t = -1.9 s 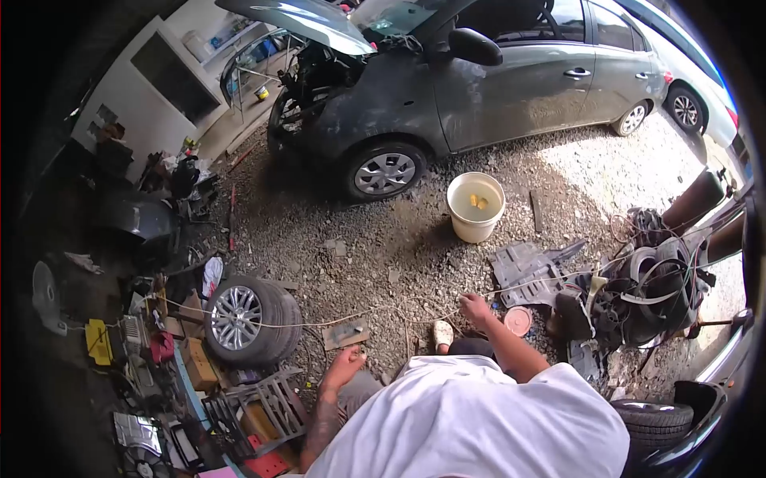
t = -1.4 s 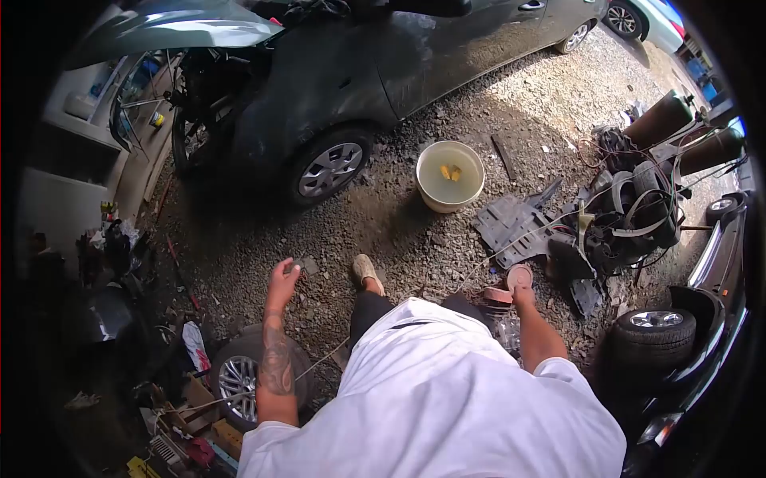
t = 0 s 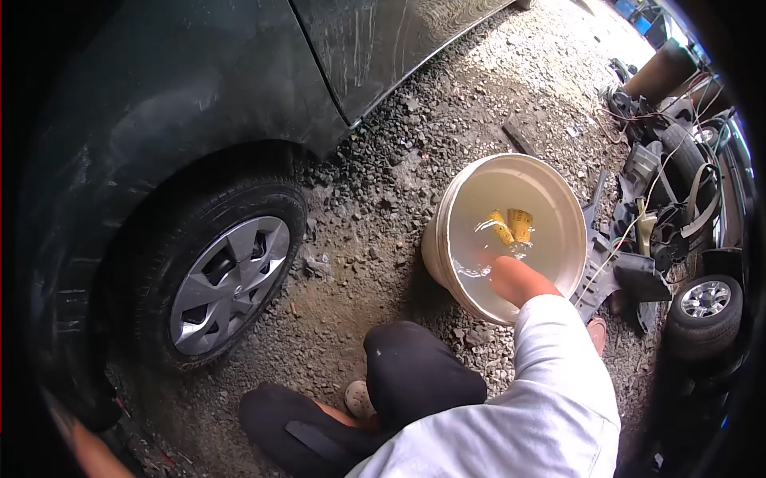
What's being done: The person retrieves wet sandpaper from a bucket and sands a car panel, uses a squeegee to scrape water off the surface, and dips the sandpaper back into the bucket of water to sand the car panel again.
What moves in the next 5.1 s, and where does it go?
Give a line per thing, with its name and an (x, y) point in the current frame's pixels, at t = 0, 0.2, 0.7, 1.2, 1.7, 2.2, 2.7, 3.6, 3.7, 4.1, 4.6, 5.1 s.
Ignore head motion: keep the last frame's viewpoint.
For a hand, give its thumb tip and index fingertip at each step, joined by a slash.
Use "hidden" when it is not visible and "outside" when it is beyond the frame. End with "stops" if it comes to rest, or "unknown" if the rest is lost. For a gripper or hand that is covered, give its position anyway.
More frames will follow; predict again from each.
dark rectangular sanding pad / squeegee: hidden hidden (495, 215) (494, 214) (492, 212) (501, 215) (464, 155) outside outside outside outside (507, 270)
yellow sandpaper sheet: (512, 226) (512, 226) (477, 229) (502, 229) (488, 237) (498, 238) (508, 239) stops
right hand: (458, 259)/(462, 252) (451, 249)/(452, 242) (508, 193)/(477, 196) (521, 188)/(483, 188) (499, 215)/(486, 191) (529, 191)/(513, 193) (477, 251)/(481, 238) outside outside outside unknown

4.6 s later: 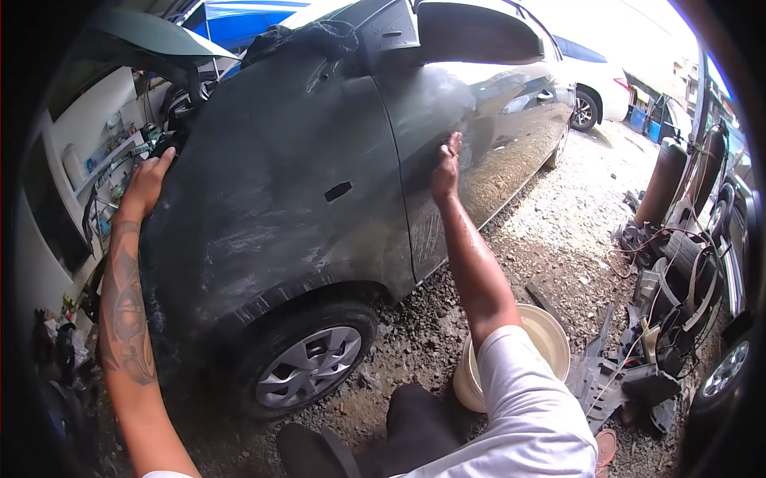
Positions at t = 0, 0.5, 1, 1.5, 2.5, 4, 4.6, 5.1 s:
dark rectangular sanding pad / squeegee: (446, 148) (512, 384) hidden hidden hidden (401, 123) (421, 106) (398, 95)
left hand: (170, 147)/(167, 161) (170, 142)/(168, 160) (177, 145)/(178, 162) (180, 143)/(184, 148) (175, 141)/(182, 165) (176, 149)/(174, 158) stops
right hand: (444, 145)/(456, 130) (510, 380)/(505, 381) (510, 379)/(511, 374) (477, 381)/(476, 382) (476, 369)/(480, 371) (398, 128)/(401, 106) (418, 105)/(415, 97) (396, 94)/(394, 87)

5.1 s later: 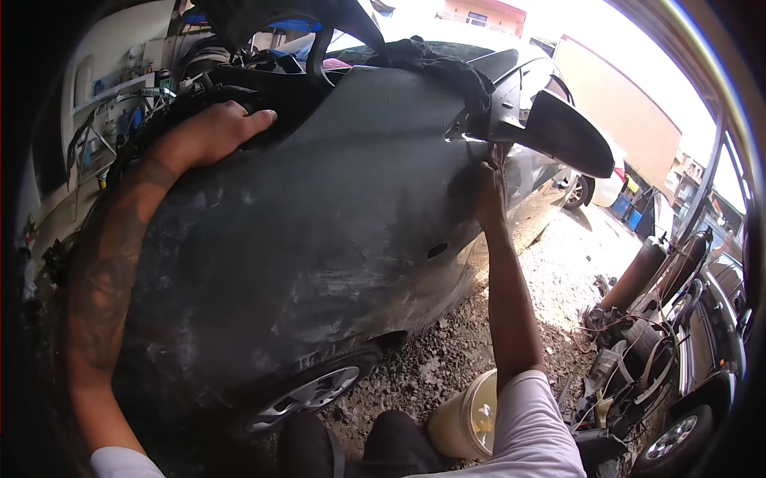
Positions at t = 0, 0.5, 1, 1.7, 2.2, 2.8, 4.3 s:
dark rectangular sanding pad / squeegee: (488, 165) (496, 162) (500, 165) (512, 168) (506, 163) (509, 164) (513, 157)
right hand: (489, 164)/(485, 155) (486, 166)/(490, 149) (492, 168)/(488, 164) (506, 172)/(497, 166) (502, 161)/(498, 155) (501, 162)/(500, 150) (509, 153)/(514, 144)

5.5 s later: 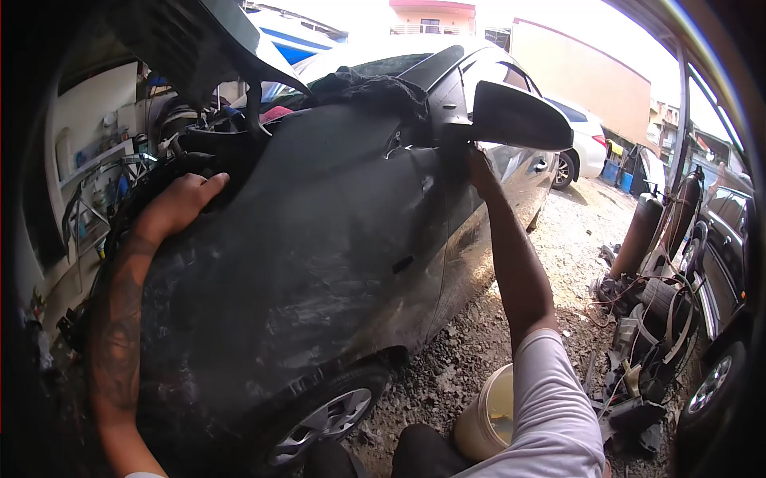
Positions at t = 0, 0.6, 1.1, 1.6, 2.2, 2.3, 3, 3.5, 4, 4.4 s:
dark rectangular sanding pad / squeegee: (472, 153) (442, 161) (443, 160) (441, 154) (450, 155) (445, 160) (448, 176) (472, 168) (481, 177) (474, 188)
right hand: (462, 154)/(461, 138) (433, 168)/(437, 148) (440, 162)/(435, 158) (438, 154)/(434, 145) (448, 165)/(440, 156) (449, 153)/(435, 153) (432, 186)/(432, 167) (462, 165)/(455, 156) (473, 187)/(470, 175) (470, 195)/(468, 182)

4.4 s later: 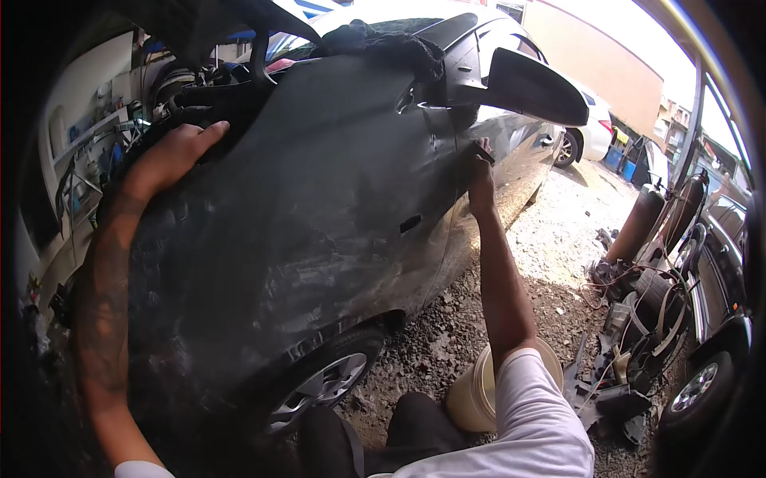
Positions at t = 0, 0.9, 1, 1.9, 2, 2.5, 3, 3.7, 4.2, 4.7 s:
dark rectangular sanding pad / squeegee: (482, 154) (482, 161) (467, 190) (464, 206) (474, 188) (484, 165) (516, 264) (511, 398) (463, 133) (461, 126)
left hand: (225, 123)/(211, 147) (224, 122)/(213, 151) (221, 117)/(207, 146) (225, 121)/(215, 150) (223, 120)/(214, 146) (227, 122)/(216, 151) (225, 119)/(219, 147) (207, 142)/(188, 153) outside (467, 40)/(470, 22)
right hand: (477, 161)/(476, 148) (465, 172)/(466, 153) (462, 186)/(469, 160) (456, 211)/(461, 192) (468, 194)/(468, 183) (477, 171)/(466, 171) (526, 253)/(517, 259) (515, 390)/(508, 389) (452, 125)/(466, 125) (447, 125)/(467, 116)

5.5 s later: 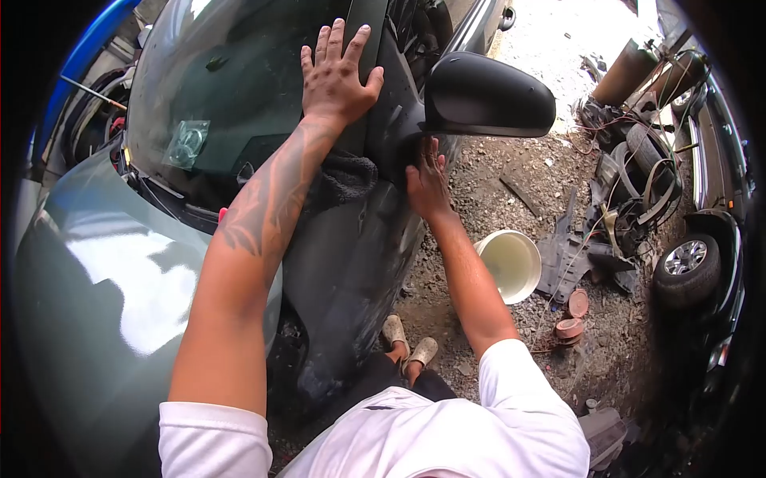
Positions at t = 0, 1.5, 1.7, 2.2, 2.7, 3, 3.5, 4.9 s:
dark rectangular sanding pad / squeegee: (424, 161) (407, 192) (426, 157) (415, 187) (428, 153) (424, 160) (424, 175) (412, 203)
right hand: (407, 170)/(422, 136) (397, 200)/(411, 163) (410, 171)/(416, 137) (402, 195)/(415, 161) (415, 170)/(428, 139) (414, 168)/(433, 141) (414, 182)/(432, 159) (409, 198)/(424, 176)

